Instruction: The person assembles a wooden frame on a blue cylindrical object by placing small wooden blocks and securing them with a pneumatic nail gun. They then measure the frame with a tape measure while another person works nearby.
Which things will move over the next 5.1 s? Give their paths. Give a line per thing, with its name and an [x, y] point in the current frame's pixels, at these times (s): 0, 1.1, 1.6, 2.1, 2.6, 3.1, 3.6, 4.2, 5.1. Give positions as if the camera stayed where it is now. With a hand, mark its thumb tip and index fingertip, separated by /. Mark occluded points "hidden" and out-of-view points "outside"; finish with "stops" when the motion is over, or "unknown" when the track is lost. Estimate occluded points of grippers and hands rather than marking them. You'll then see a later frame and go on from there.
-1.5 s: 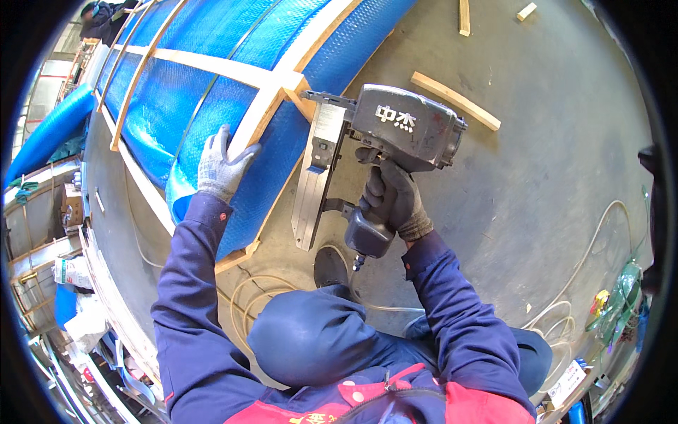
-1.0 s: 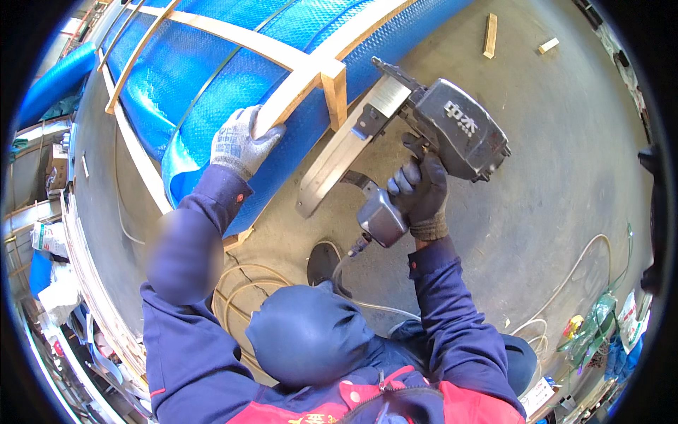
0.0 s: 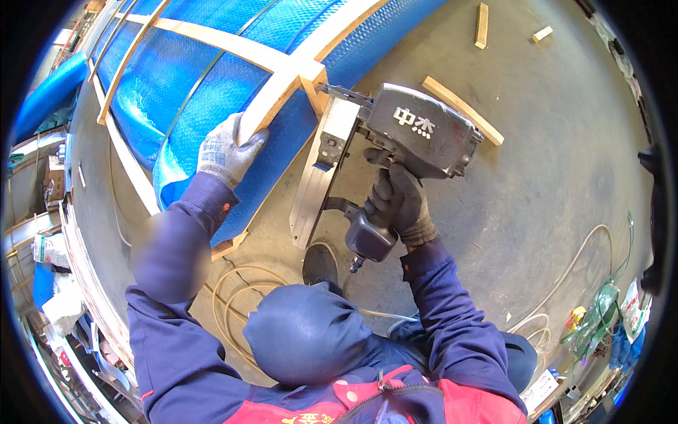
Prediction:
pneumatic nail gun: [392, 146] [394, 137] [422, 174] [420, 178] [418, 175] [421, 175] [419, 174] stops
left hand: [266, 134]/[248, 118] [259, 132]/[243, 120] [300, 182]/[297, 170] [279, 156]/[294, 161] [265, 175]/[278, 178] [255, 183]/[259, 185] [288, 170]/[293, 175] [300, 142]/[296, 131] [313, 154]/[306, 127]
right hand: [397, 166]/[372, 162] [399, 154]/[375, 154] [430, 177]/[417, 178] [424, 187]/[414, 187] [420, 184]/[408, 183] [421, 184]/[410, 183] [422, 183]/[409, 181] [420, 181]/[407, 181] [416, 184]/[408, 185]

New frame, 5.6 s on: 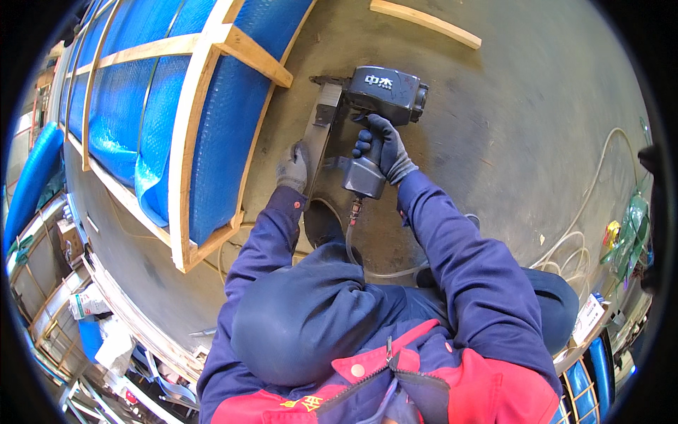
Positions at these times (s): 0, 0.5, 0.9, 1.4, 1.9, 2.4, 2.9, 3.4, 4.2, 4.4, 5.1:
pneumatic nail gun: [368, 108] [364, 105] [363, 104] [375, 101] [455, 48] [455, 43] [467, 34] [481, 44] [479, 10] stops
short wooden block: [427, 21] [427, 21] [427, 21] [427, 21] [427, 21] [427, 21] [427, 21] [427, 21] outside outside outside
left hand: [298, 148]/[295, 143] [292, 150]/[291, 142] [288, 151]/[288, 144] [274, 102]/[273, 98] [191, 58]/[184, 45] [190, 76]/[186, 76] outside outside outside outside outside
right hand: [372, 117]/[359, 120] [369, 115]/[360, 120] [367, 114]/[356, 121] [383, 106]/[370, 112] [463, 46]/[453, 50] [458, 64]/[462, 79] [471, 48]/[470, 63] [482, 53]/[488, 67] outside outside outside

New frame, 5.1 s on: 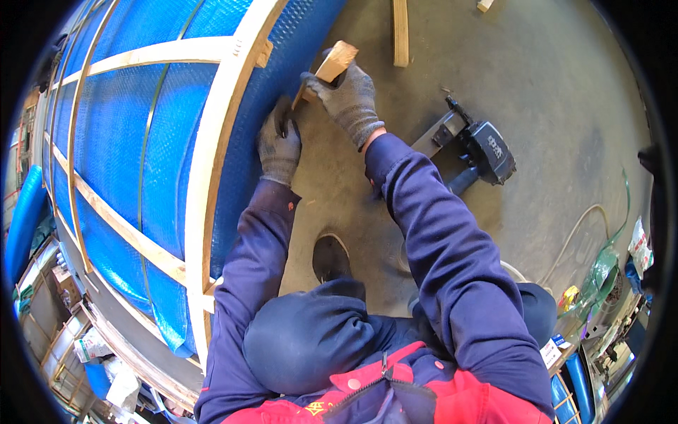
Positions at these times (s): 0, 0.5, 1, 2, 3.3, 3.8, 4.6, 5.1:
pneumatic nail gun: [475, 151] [475, 151] [475, 151] [475, 151] [462, 149] [380, 138] [360, 135] [359, 134]
short wooden block: [326, 70] [273, 69] [292, 76] [261, 93] [292, 77] stops
left hand: [288, 116]/[285, 102] [275, 82]/[227, 19] [265, 71]/[253, 15] [275, 73]/[270, 26] [270, 54]/[257, 32] [270, 59]/[258, 37] stops
right hand: [299, 82]/[327, 60] [274, 89]/[288, 69] [317, 118]/[327, 91] [294, 121]/[297, 100] [467, 161]/[457, 158] [380, 158]/[377, 163] [359, 154]/[359, 162] [359, 151]/[355, 158]

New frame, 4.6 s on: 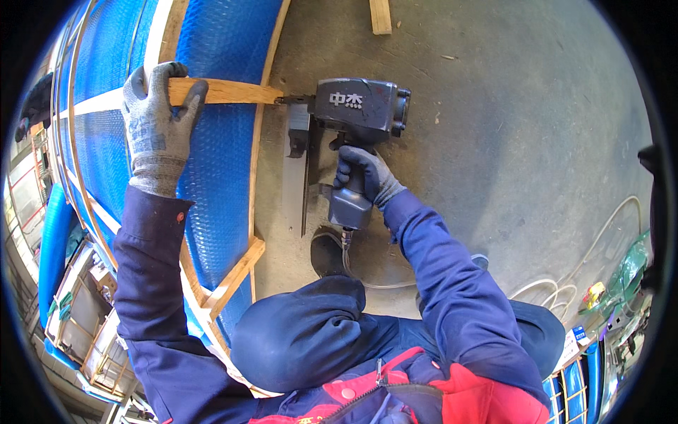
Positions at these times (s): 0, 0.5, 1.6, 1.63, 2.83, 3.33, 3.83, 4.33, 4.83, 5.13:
pneumatic nail gun: [344, 125] [343, 124] [345, 121] [345, 121] [324, 162] [325, 154] [325, 146] [323, 149] [411, 116] [477, 77]
short wooden block: [228, 92] [229, 93] [225, 93] [225, 93] [208, 94] stops
left hand: [197, 86]/[179, 72] [202, 89]/[180, 71] [200, 82]/[184, 67] [200, 83]/[184, 67] [199, 151]/[163, 130] [199, 156]/[170, 140] [199, 157]/[169, 141] [200, 156]/[171, 140] [201, 162]/[174, 142] [206, 164]/[182, 142]
right hand: [343, 148]/[345, 157] [343, 146]/[340, 153] [347, 143]/[346, 150] [348, 142]/[346, 149] [355, 166]/[334, 166] [348, 162]/[325, 150] [347, 157]/[327, 143] [345, 157]/[327, 140] [429, 123]/[407, 115] [471, 76]/[462, 80]

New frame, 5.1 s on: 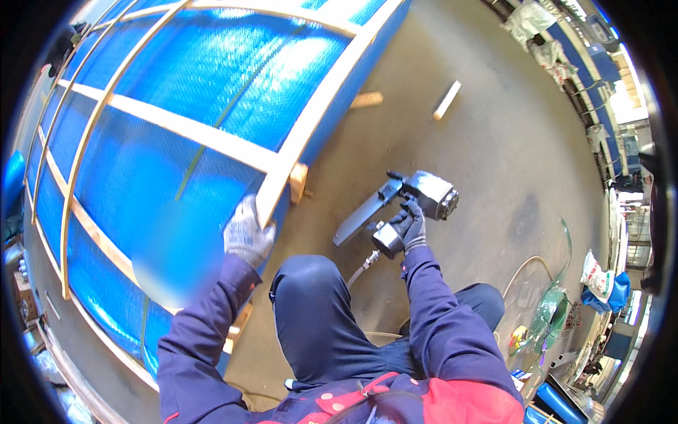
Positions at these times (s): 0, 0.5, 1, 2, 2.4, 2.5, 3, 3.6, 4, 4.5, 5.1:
pneumatic nail gun: [413, 201] [433, 160] [447, 141] [454, 140] [459, 123] [459, 123] [459, 123] [459, 123] [459, 123] [459, 123] [451, 145]
short wooden block: [367, 100] [367, 100] [367, 100] [367, 100] [363, 101] [365, 99] [357, 114] [392, 56] [367, 46] [377, 56] [362, 66]
left hand: [269, 220]/[254, 199] [261, 226]/[243, 208] [241, 244]/[212, 221] [336, 92]/[337, 96] [336, 86]/[338, 90] [334, 85]/[336, 88] [332, 81]/[330, 89] [334, 93]/[332, 92] [368, 70]/[354, 67] [363, 49]/[374, 27] [355, 45]/[353, 41]
right hand: [409, 201]/[403, 203] [435, 158]/[427, 160] [427, 153]/[447, 162] [441, 163]/[453, 169] [371, 114]/[373, 103] [375, 107]/[377, 101] [382, 123]/[378, 114] [383, 60]/[389, 50] [356, 54]/[366, 47] [377, 64]/[381, 50] [454, 151]/[442, 152]

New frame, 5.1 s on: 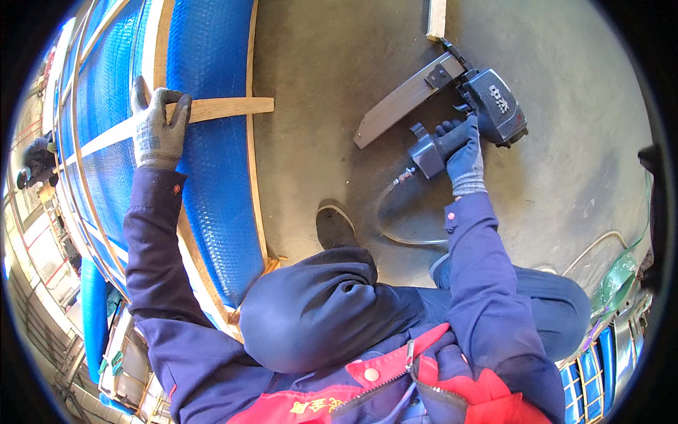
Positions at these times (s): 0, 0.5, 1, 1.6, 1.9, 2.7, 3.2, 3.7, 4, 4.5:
pneumatic nail gun: [471, 108] [369, 108] [327, 118] [328, 119] [327, 117] [326, 117] [327, 116] [331, 110] [303, 112] [297, 113]
short wooden block: [222, 107] [222, 109] [220, 111] [220, 110] [220, 110] [218, 111] [218, 112] [220, 108] [199, 105] [199, 105]
left hand: [182, 98]/[177, 96] [183, 103]/[176, 100] [184, 105]/[180, 103] [187, 109]/[185, 108] [185, 108]/[184, 107] [186, 106]/[183, 104] [189, 105]/[184, 103] [199, 95]/[152, 67] [203, 167]/[148, 146] [194, 178]/[159, 156]
right hand: [477, 122]/[459, 119] [370, 129]/[364, 133] [329, 138]/[332, 151] [326, 140]/[330, 152] [325, 138]/[327, 147] [328, 139]/[331, 149] [331, 135]/[332, 143] [340, 129]/[336, 140] [318, 144]/[317, 152] [305, 154]/[303, 153]

